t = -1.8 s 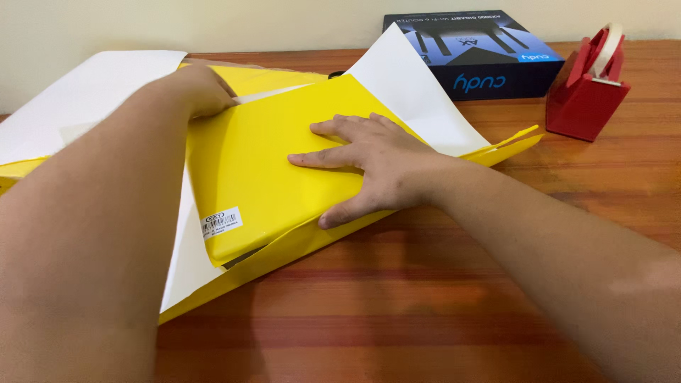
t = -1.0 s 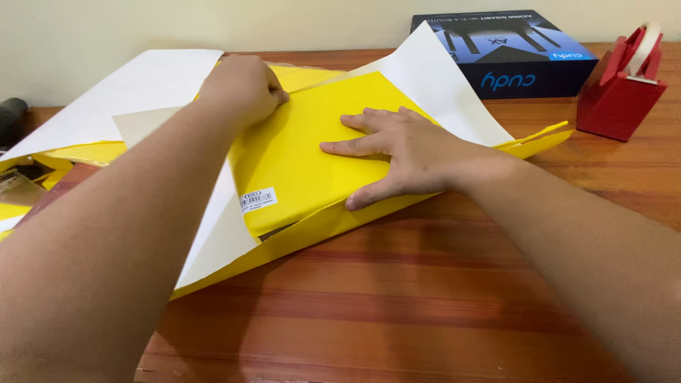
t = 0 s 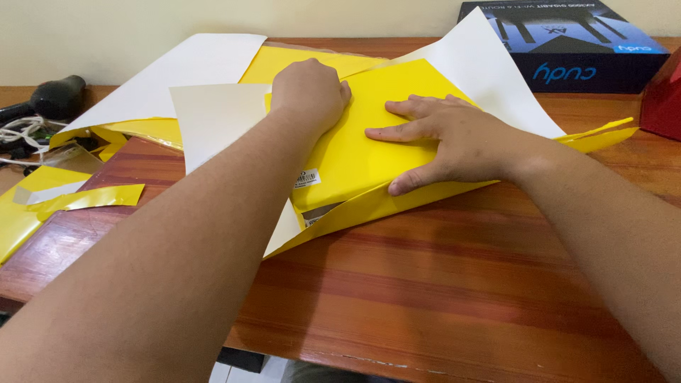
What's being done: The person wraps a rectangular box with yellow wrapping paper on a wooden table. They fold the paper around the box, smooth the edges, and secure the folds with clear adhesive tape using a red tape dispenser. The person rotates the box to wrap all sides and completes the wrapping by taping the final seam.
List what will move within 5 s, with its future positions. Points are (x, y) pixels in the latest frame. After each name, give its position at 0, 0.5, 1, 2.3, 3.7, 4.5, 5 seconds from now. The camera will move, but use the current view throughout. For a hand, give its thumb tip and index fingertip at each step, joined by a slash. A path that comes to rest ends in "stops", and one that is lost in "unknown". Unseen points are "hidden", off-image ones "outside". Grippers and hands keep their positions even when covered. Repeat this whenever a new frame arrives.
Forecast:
box covered in yellow paper: (372, 136) (372, 136) (373, 134) (374, 125) (387, 126) stops
yellow wrapping paper with white underside: (367, 147) (367, 147) (368, 145) (369, 134) (383, 134) stops
thin strip of yellow and white paper: (601, 128) (601, 128) (601, 128) hidden (547, 143) (569, 143) (571, 138)
left hand: (342, 83)/(321, 102) (341, 84)/(321, 102) (342, 85)/(320, 101) (406, 177)/(381, 128) (403, 175)/(375, 150) (409, 178)/(379, 154) (413, 174)/(383, 151)
right hand: (396, 196)/(367, 135) (396, 196)/(367, 136) (396, 194)/(368, 136) (428, 143)/(406, 119) (548, 142)/(552, 140) (578, 138)/(580, 138) (582, 134)/(584, 135)

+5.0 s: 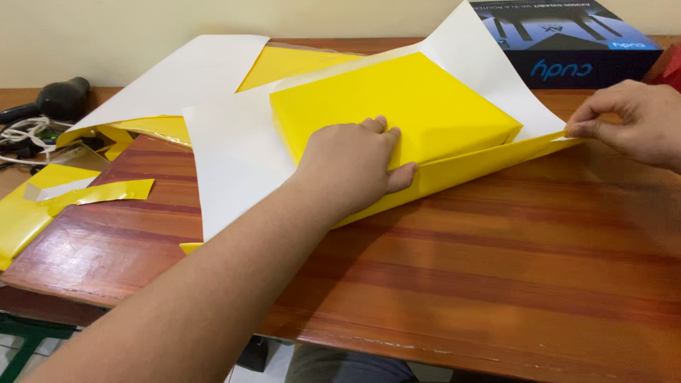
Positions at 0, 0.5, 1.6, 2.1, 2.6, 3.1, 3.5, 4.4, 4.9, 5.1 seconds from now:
box covered in yellow paper: (388, 120) (387, 121) (364, 131) (361, 130) (364, 136) (377, 122) (374, 125) (366, 127) (369, 123) (370, 122)
yellow wrapping paper with white underside: (385, 129) (381, 130) (361, 141) (360, 141) (357, 146) (372, 131) (372, 133) (363, 136) (366, 132) (368, 131)
thin strip of yellow and white paper: (566, 135) (567, 133) (552, 136) (579, 141) (613, 148) (656, 157) stops
left hand: (413, 170)/(383, 149) (412, 173)/(383, 154) (529, 143)/(532, 149) (527, 148)/(526, 144) (452, 166)/(485, 125) (384, 190)/(375, 182) (382, 183)/(375, 180) (410, 169)/(405, 150) (432, 148)/(419, 155) (433, 145)/(422, 151)
right hand: (576, 132)/(579, 132) (559, 144)/(550, 133) (558, 136)/(552, 139) (630, 117)/(623, 109) (615, 130)/(599, 102) (480, 178)/(477, 161) (470, 152)/(475, 141) (456, 149)/(458, 137) (483, 127)/(484, 111) (623, 54)/(618, 51)

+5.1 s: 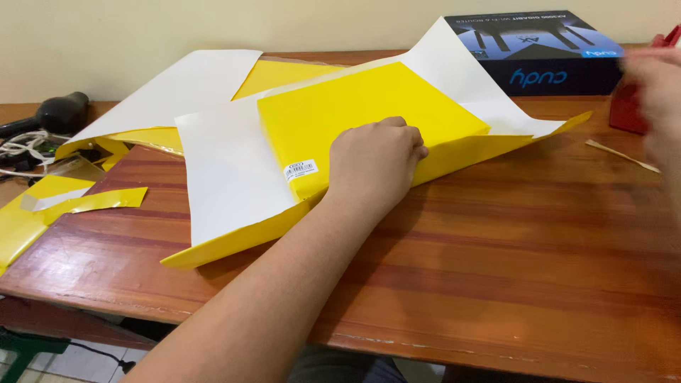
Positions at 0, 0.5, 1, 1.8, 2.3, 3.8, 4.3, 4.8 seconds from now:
piece of clear adhesive tape: hidden hidden hidden hidden (660, 74) (571, 59) (421, 128) (420, 138)
right hand: (592, 64)/(588, 61) (658, 69)/(660, 69) (664, 58)/(664, 56) (648, 76)/(637, 98) (660, 75)/(633, 107) (576, 61)/(571, 83) (421, 144)/(420, 143) (423, 157)/(421, 156)

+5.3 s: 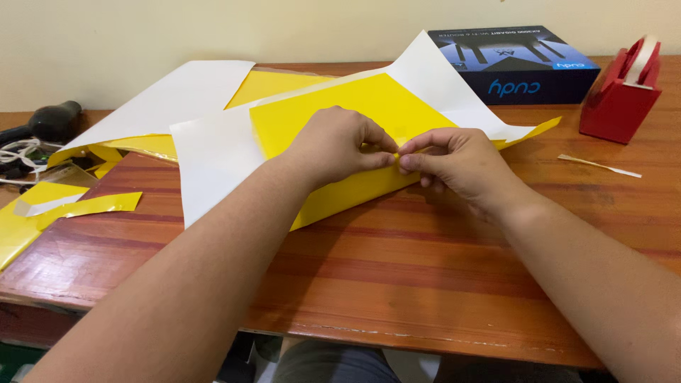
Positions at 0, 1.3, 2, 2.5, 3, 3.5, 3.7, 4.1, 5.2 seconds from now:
piece of clear adhesive tape: (399, 149) (395, 152) (394, 154) (395, 153) (394, 155) (397, 155) (396, 154) (395, 152) (386, 158)
left hand: (388, 165)/(387, 152) (393, 167)/(389, 152) (395, 162)/(392, 132) (393, 164)/(391, 134) (393, 164)/(392, 137) (390, 164)/(394, 129) (388, 163)/(394, 134) (386, 168)/(395, 136) (379, 179)/(372, 144)
right hand: (405, 162)/(402, 157) (399, 161)/(402, 159) (399, 161)/(403, 157) (397, 161)/(398, 153) (399, 163)/(402, 153) (403, 169)/(404, 144) (400, 168)/(406, 141) (401, 169)/(415, 132) (395, 170)/(387, 148)

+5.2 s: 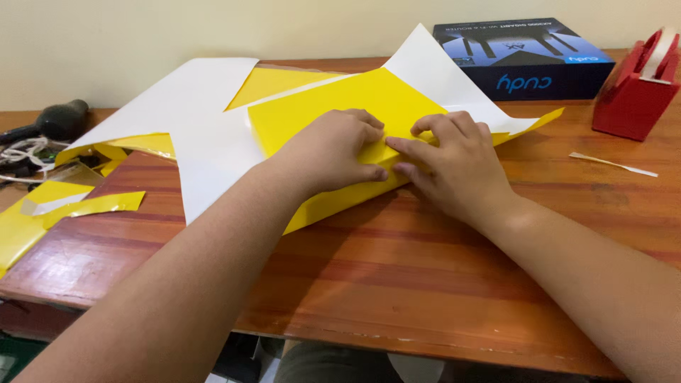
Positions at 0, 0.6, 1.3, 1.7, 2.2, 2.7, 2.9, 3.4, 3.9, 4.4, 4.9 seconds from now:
box covered in yellow paper: (348, 132) (355, 132) (346, 134) (340, 142) (335, 147) (341, 151) (342, 154) (353, 163) (367, 174) (369, 171) (377, 172)
yellow wrapping paper with white underside: (346, 140) (353, 141) (342, 145) (338, 152) (334, 159) (338, 161) (340, 164) (349, 170) (362, 180) (367, 178) (375, 178)
piece of clear adhesive tape: (389, 154) (394, 156) hidden hidden hidden hidden hidden hidden (391, 192) stops
left hand: (382, 177)/(375, 141) (386, 179)/(365, 130) (296, 101)/(268, 74) (262, 91)/(248, 90) (282, 102)/(280, 100) (280, 99)/(279, 103) (287, 100)/(281, 104) (308, 107)/(300, 110) (333, 111)/(315, 112) (363, 114)/(345, 116) (367, 120)/(340, 116)
right hand: (399, 167)/(391, 144) (399, 149)/(407, 146) (359, 119)/(358, 97) (357, 124)/(354, 101) (356, 129)/(355, 105) (359, 130)/(358, 105) (360, 132)/(358, 105) (362, 130)/(358, 97) (372, 105)/(370, 96) (372, 106)/(372, 103) (374, 111)/(373, 106)

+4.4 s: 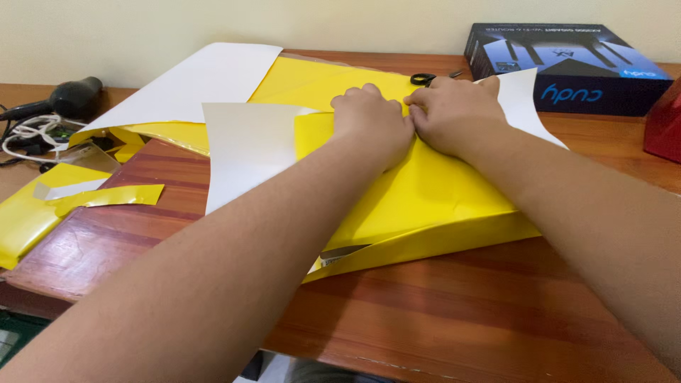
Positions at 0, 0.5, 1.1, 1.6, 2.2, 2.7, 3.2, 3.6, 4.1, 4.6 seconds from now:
box covered in yellow paper: (404, 181) (413, 182) (412, 178) (422, 176) (422, 180) (422, 179) (419, 177) (415, 182) stops
yellow wrapping paper with white underside: (402, 187) (410, 188) (408, 184) (421, 182) (421, 186) (421, 185) (417, 183) (414, 189) (411, 191) (408, 190)
left hand: (406, 120)/(384, 120) (411, 126)/(378, 120) (403, 124)/(376, 113) (407, 131)/(383, 112) (409, 134)/(387, 112) (411, 133)/(388, 113) (409, 133)/(388, 113) (406, 138)/(386, 119) (410, 131)/(390, 119) (407, 131)/(387, 121)
right hand: (416, 111)/(413, 108) (417, 117)/(414, 110) (438, 108)/(429, 87) (493, 116)/(500, 101) (489, 122)/(496, 103) (516, 124)/(515, 121) (558, 120)/(572, 118) (421, 115)/(427, 82) (414, 128)/(413, 107) (416, 125)/(415, 106)

